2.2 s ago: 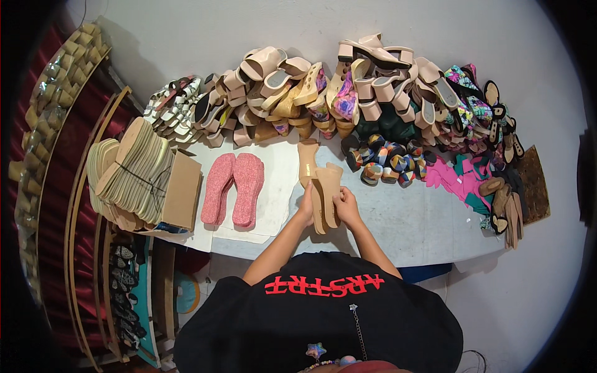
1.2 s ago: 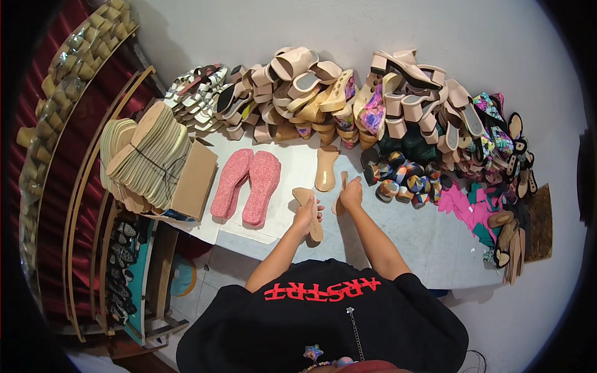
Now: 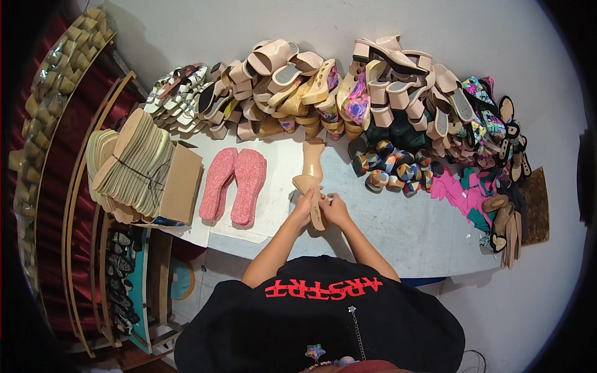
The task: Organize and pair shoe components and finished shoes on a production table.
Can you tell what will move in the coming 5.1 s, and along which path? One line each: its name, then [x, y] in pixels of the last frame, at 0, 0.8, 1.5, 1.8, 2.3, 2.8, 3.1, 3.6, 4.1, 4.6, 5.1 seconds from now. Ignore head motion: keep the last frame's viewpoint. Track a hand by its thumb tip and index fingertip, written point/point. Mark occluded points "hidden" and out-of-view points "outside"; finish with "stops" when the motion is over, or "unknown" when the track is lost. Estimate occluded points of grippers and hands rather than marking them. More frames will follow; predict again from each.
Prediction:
stack of tan insoles: [312, 198] [336, 165] [333, 166] [336, 165] [335, 158] stops
stack of tan insoles: [312, 160] [312, 156] [301, 162] [296, 172] [309, 180] [312, 185] [292, 180] [284, 179] [285, 183] stops
left hand: [312, 187]/[322, 189] [318, 173]/[304, 166] [310, 173]/[304, 167] [295, 172]/[304, 172] [303, 176]/[318, 179] [302, 180]/[314, 181] [289, 177]/[296, 174] [284, 178]/[292, 176] [293, 186]/[301, 182] [288, 181]/[302, 181] [284, 178]/[301, 179]
right hand: [321, 201]/[328, 197] [341, 176]/[344, 176] [336, 176]/[342, 173] [335, 175]/[343, 170] [313, 181]/[319, 173] [323, 177]/[324, 176] [313, 176]/[314, 177] [296, 172]/[302, 176] [300, 178]/[312, 161] [302, 177]/[311, 167] [303, 174]/[309, 168]

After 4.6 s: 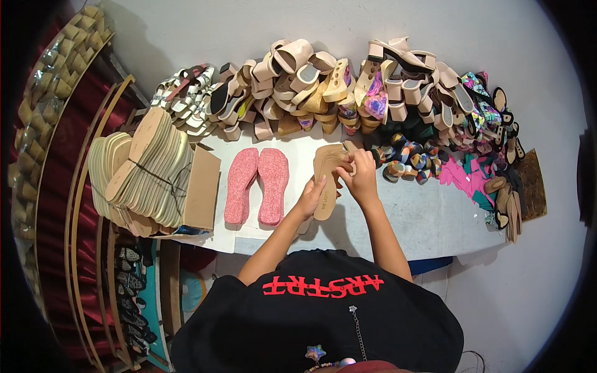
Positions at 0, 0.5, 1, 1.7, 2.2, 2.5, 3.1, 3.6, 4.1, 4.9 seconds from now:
stack of tan insoles: [326, 179] [325, 178] [327, 187] [337, 190] [338, 193] [341, 196] [339, 201] [307, 182] [307, 177] [344, 189]
left hand: [324, 176]/[334, 175] [319, 173]/[332, 173] [324, 181]/[334, 181] [338, 185]/[345, 181] [336, 175]/[341, 176] [333, 174]/[341, 173] [330, 173]/[340, 173] [277, 165]/[292, 160] [287, 167]/[299, 156] [338, 179]/[351, 173]
right hand: [338, 170]/[347, 160] [337, 168]/[343, 161] [340, 174]/[342, 167] [353, 177]/[355, 171] [350, 186]/[352, 182] [352, 188]/[354, 185] [352, 197]/[352, 194] [379, 182]/[384, 181] [408, 170]/[408, 165] [359, 173]/[361, 162]

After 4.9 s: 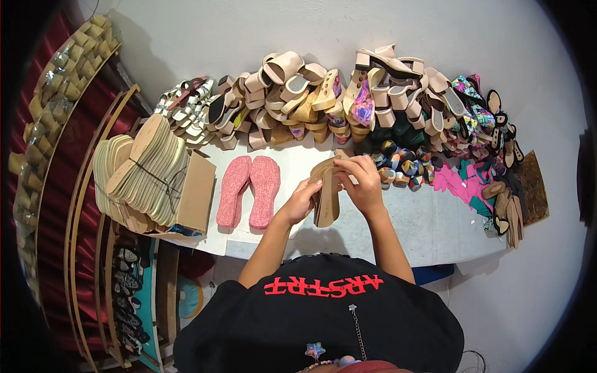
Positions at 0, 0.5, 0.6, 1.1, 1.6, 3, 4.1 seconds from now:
right hand: [340, 175]/[340, 163] [341, 174]/[344, 165] [340, 174]/[346, 166] [343, 179]/[347, 178] [337, 185]/[340, 180] [340, 185]/[338, 173] [338, 184]/[345, 174]

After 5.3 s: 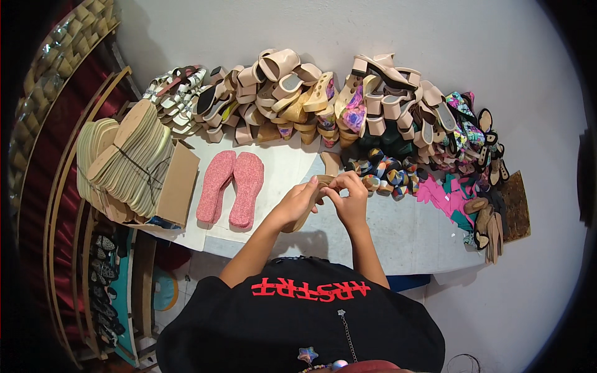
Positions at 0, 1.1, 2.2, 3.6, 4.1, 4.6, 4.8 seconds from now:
left hand: [314, 177]/[326, 193] [296, 167]/[319, 179] [314, 183]/[318, 179] [306, 202]/[317, 183] [312, 205]/[324, 189] stops
right hand: [325, 189]/[334, 187] [321, 194]/[328, 191] [332, 192]/[334, 190] [325, 185]/[324, 175] [324, 184]/[326, 177] [327, 184]/[334, 176] [329, 184]/[336, 177]

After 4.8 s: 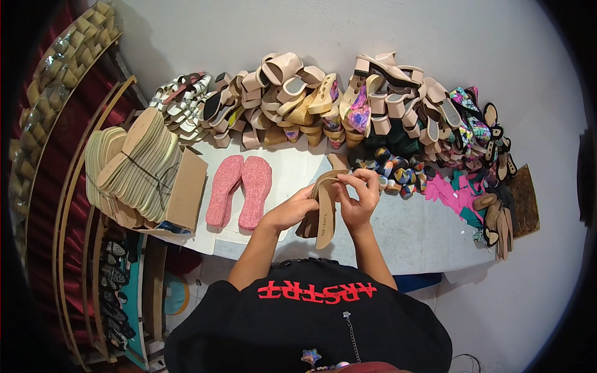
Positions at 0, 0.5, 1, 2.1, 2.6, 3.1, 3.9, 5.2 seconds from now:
stack of tan insoles: [323, 205] [324, 203] [325, 200] [326, 202] [328, 202] [328, 202] [295, 182] [317, 195]
left hand: [321, 206]/[334, 192] [322, 203]/[334, 186] [322, 202]/[334, 183] [325, 204]/[337, 182] [326, 204]/[339, 183] [326, 203]/[338, 182] [285, 172]/[296, 165] [314, 182]/[333, 181]
right hand: [335, 185]/[342, 177] [338, 185]/[346, 178] [338, 187]/[345, 182] [338, 185]/[345, 179] [341, 186]/[346, 182] [341, 183]/[345, 177] [363, 178]/[364, 177] [336, 179]/[334, 171]

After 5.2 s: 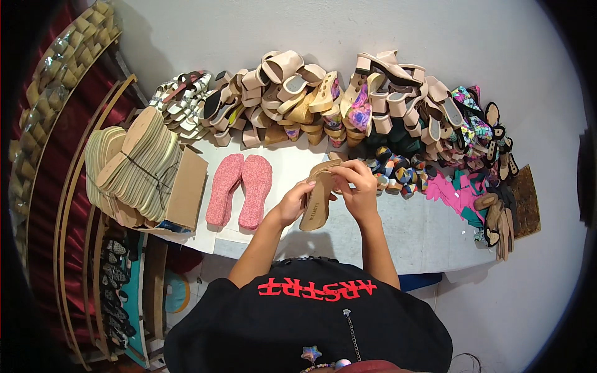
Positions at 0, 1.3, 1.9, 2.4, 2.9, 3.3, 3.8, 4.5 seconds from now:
stack of tan insoles: [317, 195] [316, 193] [321, 194] [279, 176] [301, 178] [317, 190] [321, 196] [316, 194]
left hand: [313, 182]/[333, 181] [315, 179]/[331, 180] [306, 173]/[325, 169] [258, 163]/[266, 155] [300, 168]/[298, 160] [315, 178]/[318, 172] [319, 188]/[324, 181] [313, 182]/[321, 179]
right hand: [336, 179]/[334, 171] [333, 178]/[339, 171] [335, 184]/[338, 179] [386, 181]/[389, 179] [340, 187]/[340, 181] [331, 180]/[333, 172] [335, 180]/[337, 173] [336, 179]/[341, 172]

